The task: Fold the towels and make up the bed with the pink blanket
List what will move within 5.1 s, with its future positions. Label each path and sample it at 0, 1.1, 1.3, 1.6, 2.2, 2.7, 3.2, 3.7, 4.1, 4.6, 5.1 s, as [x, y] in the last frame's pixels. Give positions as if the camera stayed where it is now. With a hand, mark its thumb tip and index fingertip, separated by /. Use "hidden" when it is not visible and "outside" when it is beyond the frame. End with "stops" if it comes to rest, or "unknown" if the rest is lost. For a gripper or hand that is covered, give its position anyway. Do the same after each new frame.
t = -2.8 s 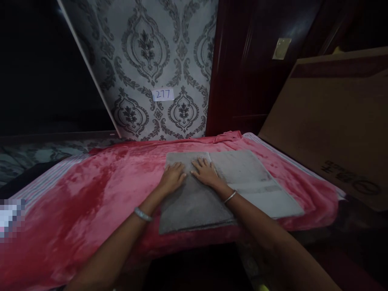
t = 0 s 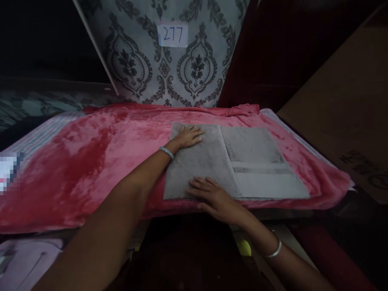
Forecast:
gray towel: [230, 161] [230, 161] [230, 161] [223, 155] [223, 155] [209, 161] [213, 158] [209, 159] [212, 158] stops
left hand: [201, 139]/[203, 132] [213, 142]/[213, 132] [219, 147]/[219, 135] [219, 146]/[218, 134] [218, 147]/[218, 136] [205, 123]/[208, 126] [205, 129]/[204, 121] [200, 132]/[200, 124] [206, 128]/[206, 117] [218, 139]/[216, 129] [217, 137]/[215, 127]
right hand: [193, 205]/[184, 189] [207, 190]/[206, 170] [223, 199]/[218, 182] [284, 171]/[286, 159] [283, 162]/[279, 155] [220, 162]/[214, 143] [214, 186]/[202, 166] [209, 190]/[200, 175] [204, 187]/[203, 182] [196, 188]/[192, 168] [195, 191]/[192, 172]

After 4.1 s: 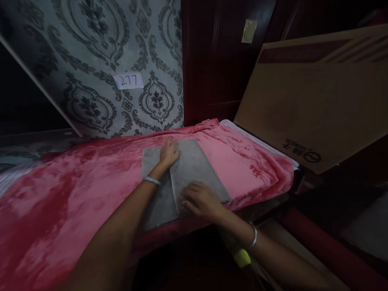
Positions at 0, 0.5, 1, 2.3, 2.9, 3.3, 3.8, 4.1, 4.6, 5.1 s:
left hand: [176, 150]/[174, 140] [189, 157]/[187, 148] [188, 155]/[185, 146] [175, 149]/[171, 147] [172, 148]/[172, 148] [173, 149]/[171, 147] [178, 149]/[177, 143] [186, 164]/[184, 154] [173, 154]/[168, 147] [172, 149]/[170, 139]
right hand: [180, 207]/[179, 202] [173, 210]/[167, 191] [174, 214]/[168, 195] [195, 196]/[191, 180] [179, 209]/[171, 190] [183, 216]/[173, 199] [187, 204]/[178, 190] [179, 201]/[176, 182] [178, 220]/[171, 194] [176, 211]/[176, 190]

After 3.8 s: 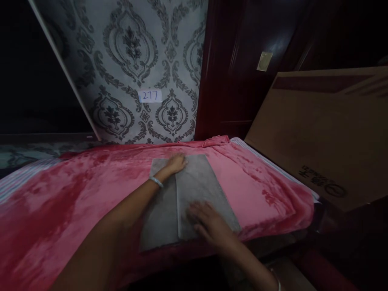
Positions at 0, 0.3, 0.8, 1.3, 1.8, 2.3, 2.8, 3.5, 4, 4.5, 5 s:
left hand: [188, 163]/[187, 156] [195, 179]/[193, 167] [182, 167]/[178, 159] [182, 161]/[181, 151] [181, 159]/[184, 152] [168, 166]/[173, 160] [183, 164]/[183, 156] [189, 172]/[189, 164] [195, 209]/[195, 189] [189, 233]/[192, 207] [185, 239]/[192, 210]
right hand: [193, 226]/[184, 208] [184, 219]/[182, 197] [181, 242]/[177, 210] [180, 231]/[182, 206] [195, 223]/[181, 206] [177, 231]/[167, 213] [172, 224]/[170, 209] [175, 270]/[165, 240] [197, 211]/[194, 192] [191, 190]/[188, 177] [173, 175]/[170, 166]

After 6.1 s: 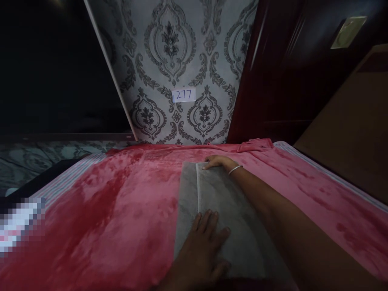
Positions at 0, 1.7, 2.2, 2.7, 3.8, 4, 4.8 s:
gray towel: [220, 209] [202, 237] [202, 221] [198, 217] stops
left hand: [223, 271]/[231, 232] [156, 194]/[173, 192] unknown
right hand: [203, 169]/[203, 165] outside/[206, 285] [246, 226]/[241, 207] [244, 226]/[241, 208] [259, 244]/[254, 217] [231, 253]/[225, 221] [241, 227]/[240, 203]

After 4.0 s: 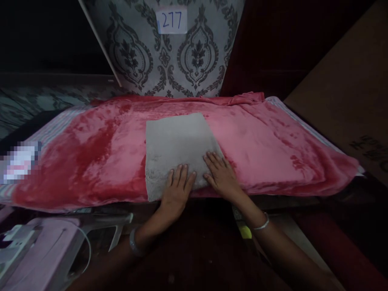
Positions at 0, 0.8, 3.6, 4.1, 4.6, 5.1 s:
gray towel: [181, 151] [183, 151] [179, 145] [182, 143] stops
left hand: [188, 189]/[197, 171] [180, 191]/[194, 177] [160, 168]/[155, 161] [163, 176]/[163, 174] [179, 129]/[178, 119] [180, 132]/[175, 123]
right hand: [205, 171]/[203, 153] [215, 157]/[218, 143] [201, 118]/[203, 117] [208, 141]/[209, 130] [189, 122]/[191, 111] [188, 131]/[190, 123]

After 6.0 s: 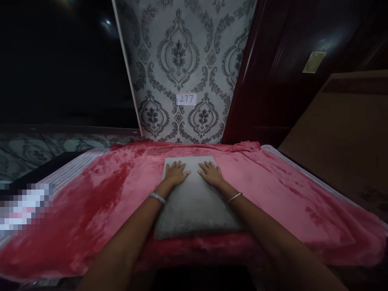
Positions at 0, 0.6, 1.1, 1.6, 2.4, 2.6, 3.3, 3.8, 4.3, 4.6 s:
left hand: [189, 172]/[185, 165] [187, 170]/[184, 164] [193, 224]/[196, 203] [189, 236]/[193, 217] [184, 231]/[193, 216] [183, 229]/[196, 216] [200, 214]/[193, 192] [200, 218]/[195, 196] [185, 197]/[182, 182] [185, 199]/[182, 184]
right hand: [198, 171]/[199, 164] [201, 168]/[201, 162] [208, 220]/[204, 199] [217, 231]/[211, 208] [228, 228]/[212, 211] [231, 224]/[212, 211] [201, 213]/[197, 193] [215, 203]/[216, 188] [190, 195]/[186, 182] [208, 186]/[208, 174]

